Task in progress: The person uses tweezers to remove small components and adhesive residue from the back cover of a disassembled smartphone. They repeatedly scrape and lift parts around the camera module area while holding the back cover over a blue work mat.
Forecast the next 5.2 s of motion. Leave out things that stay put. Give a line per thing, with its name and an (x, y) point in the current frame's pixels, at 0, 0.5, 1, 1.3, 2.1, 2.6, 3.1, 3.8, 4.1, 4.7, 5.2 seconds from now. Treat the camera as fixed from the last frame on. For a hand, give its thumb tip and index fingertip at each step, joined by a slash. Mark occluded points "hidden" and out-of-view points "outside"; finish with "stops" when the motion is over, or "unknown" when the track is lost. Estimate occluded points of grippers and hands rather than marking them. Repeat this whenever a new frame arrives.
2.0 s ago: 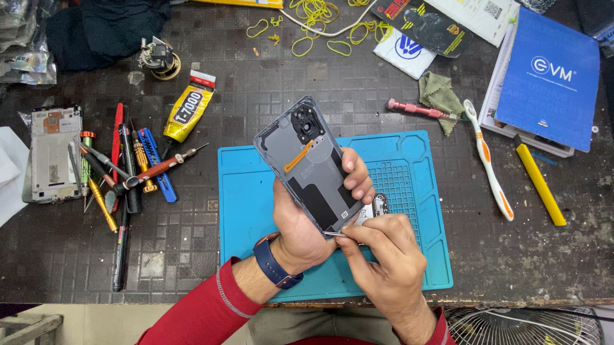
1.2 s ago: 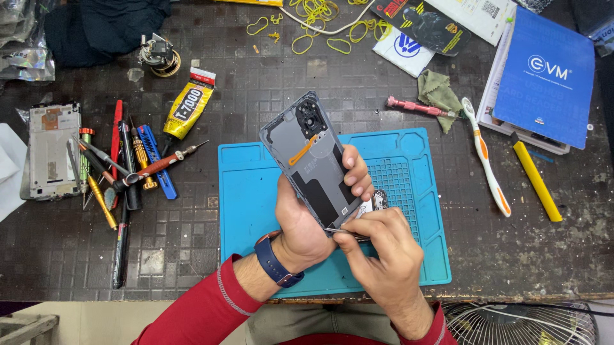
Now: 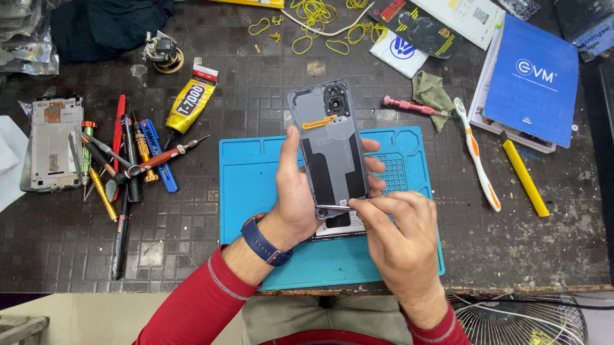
smartphone back cover: (328, 149) (344, 148) (345, 147) (328, 142) (329, 146) (330, 145) (332, 147) (346, 153) (314, 144) (315, 152) (311, 154)
metal tweezers: (343, 207) (367, 204) (373, 206) (361, 206) (362, 207) (362, 208) (359, 212) (365, 216) (371, 218) (348, 225) (346, 225)
left hand: (283, 123)/(371, 143) (303, 126)/(389, 145) (303, 126)/(385, 143) (288, 128)/(369, 138) (290, 130)/(369, 140) (290, 132)/(370, 141) (290, 133)/(363, 154) (304, 135)/(376, 159) (268, 132)/(344, 156) (254, 140)/(335, 167) (256, 145)/(331, 167)
right hand: (361, 214)/(356, 201) (380, 207)/(380, 196) (379, 206)/(380, 192) (370, 209)/(371, 196) (369, 209)/(371, 199) (371, 209)/(371, 199) (366, 215)/(367, 203) (367, 214)/(370, 206) (378, 217)/(375, 205) (342, 223)/(345, 213) (339, 224)/(346, 217)

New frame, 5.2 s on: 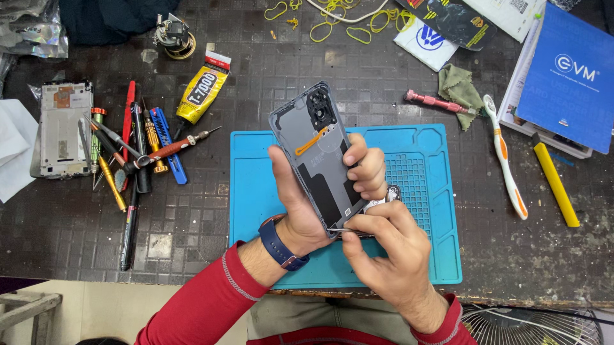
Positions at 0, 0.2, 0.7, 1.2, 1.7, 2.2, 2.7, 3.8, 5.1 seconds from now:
smartphone back cover: (319, 158) (325, 157) (325, 159) (335, 159) (329, 151) (344, 150) (360, 154) (357, 158) (386, 265)
metal tweezers: (353, 232) (353, 231) (342, 229) (341, 229) (344, 217) (363, 215) (372, 213) (384, 213) (431, 202)
left hand: (261, 147)/(340, 171) (270, 156)/(344, 174) (275, 145)/(344, 175) (287, 143)/(353, 177) (275, 129)/(371, 155) (291, 121)/(404, 143) (314, 121)/(407, 147) (312, 121)/(411, 153) (394, 207)/(389, 203)
right hand: (345, 230)/(353, 223) (348, 230)/(354, 223) (345, 230)/(351, 224) (341, 229)/(350, 223) (364, 220)/(357, 210) (396, 219)/(372, 206) (388, 213)/(386, 207) (385, 212)/(400, 200) (452, 187)/(458, 198)

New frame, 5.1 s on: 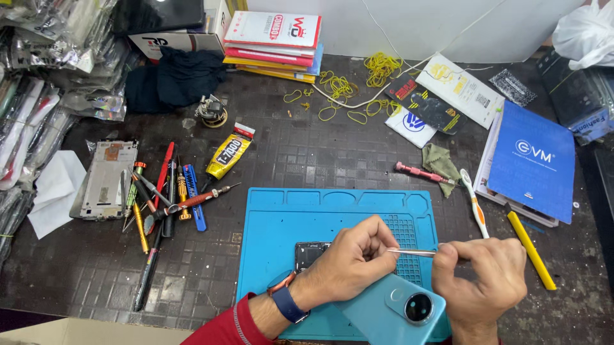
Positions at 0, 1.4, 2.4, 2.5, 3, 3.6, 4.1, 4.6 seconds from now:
smartphone back cover: (389, 311) (398, 327) (393, 330) (391, 331) (385, 328) (322, 251) (303, 228) (302, 227)
metal tweezers: (427, 253) (434, 262) (439, 262) (440, 264) (446, 259) (457, 253) (453, 253) (450, 252)
left hand: (394, 255)/(389, 252) (394, 270)/(383, 265) (403, 273)/(399, 266) (405, 275)/(399, 267) (404, 272)/(395, 267) (365, 213)/(368, 231) (341, 191)/(346, 211) (334, 187)/(337, 212)
right hand: (444, 240)/(450, 250) (462, 242)/(464, 269) (463, 238)/(463, 264) (462, 238)/(462, 262) (471, 235)/(461, 253) (483, 228)/(460, 247) (475, 227)/(457, 247) (471, 226)/(457, 246)

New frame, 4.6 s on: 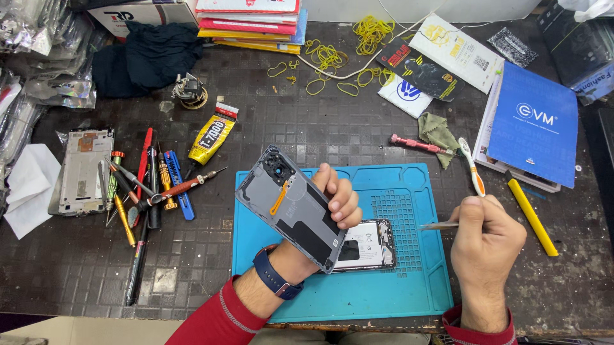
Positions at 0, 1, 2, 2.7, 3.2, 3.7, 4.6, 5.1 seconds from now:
smartphone back cover: (293, 209) (295, 206) (295, 199) (273, 203) (286, 209) (356, 202) (308, 163) (304, 159)
metal tweezers: (449, 225) (449, 238) (383, 199) (394, 251) (352, 301) (420, 225) (441, 242) (398, 190)
left hand: (325, 164)/(329, 190) (323, 170)/(327, 184) (319, 163)/(325, 178) (304, 159)/(318, 166) (313, 162)/(326, 171) (337, 178)/(389, 209) (266, 152)/(355, 150) (270, 153)/(341, 137)
right hand: (471, 197)/(456, 219) (472, 204)/(458, 228) (393, 166)/(405, 191) (368, 279)/(387, 236) (335, 260)/(361, 262) (418, 185)/(433, 188) (419, 260)/(419, 203) (388, 196)/(391, 170)

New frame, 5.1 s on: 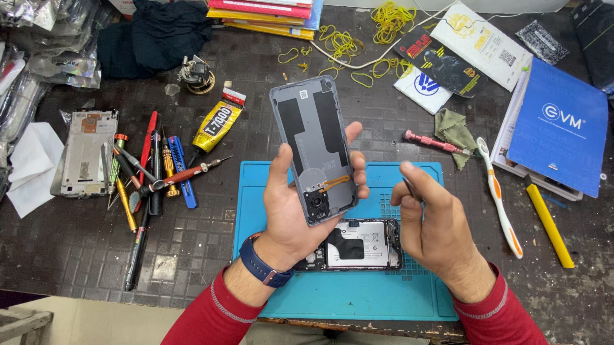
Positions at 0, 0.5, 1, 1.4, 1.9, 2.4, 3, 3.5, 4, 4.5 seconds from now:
smartphone back cover: (314, 150) (321, 158) (320, 161) (316, 161) (317, 163) (306, 161) stops
metal tweezers: (413, 189) (350, 213) (382, 201) (380, 206) (373, 211) (370, 216) (365, 221) (353, 233) (376, 214) (383, 203)
left hand: (278, 143)/(355, 128) (295, 143)/(364, 141) (292, 143)/(358, 145) (289, 144)/(354, 145) (288, 144)/(354, 148) (276, 149)/(344, 144) (279, 151)/(344, 146) (276, 157)/(346, 142) (274, 154)/(347, 142) (273, 151)/(345, 143)
right hand: (401, 194)/(406, 167) (358, 217)/(356, 205) (362, 216)/(354, 209) (358, 221)/(349, 210) (348, 225)/(344, 214) (344, 226)/(340, 215) (340, 230)/(337, 220) (342, 233)/(342, 224) (363, 216)/(364, 204) (372, 205)/(372, 196)

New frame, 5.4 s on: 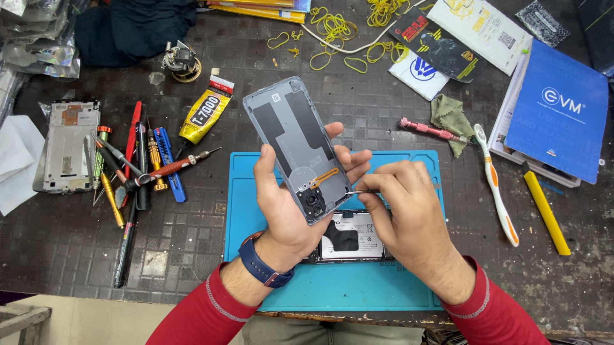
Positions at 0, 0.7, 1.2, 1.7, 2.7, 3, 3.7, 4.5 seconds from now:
smartphone back cover: (297, 150) (309, 155) (313, 156) (313, 156) (285, 152) (286, 156) (295, 158) (288, 162)
metal tweezers: (369, 192) (386, 188) (385, 193) (381, 195) (373, 217) (371, 221) stops
left hand: (261, 142)/(337, 127) (274, 138)/(346, 141) (279, 138)/(349, 149) (278, 137)/(350, 150) (244, 146)/(318, 138) (254, 156)/(323, 156) (266, 156)/(332, 159) (254, 152)/(317, 158)
right hand: (363, 195)/(366, 184) (365, 203)/(354, 199) (360, 208)/(346, 203) (355, 214)/(346, 206) (351, 210)/(354, 202) (349, 213)/(354, 210) (351, 216)/(358, 215) (348, 213)/(357, 214)

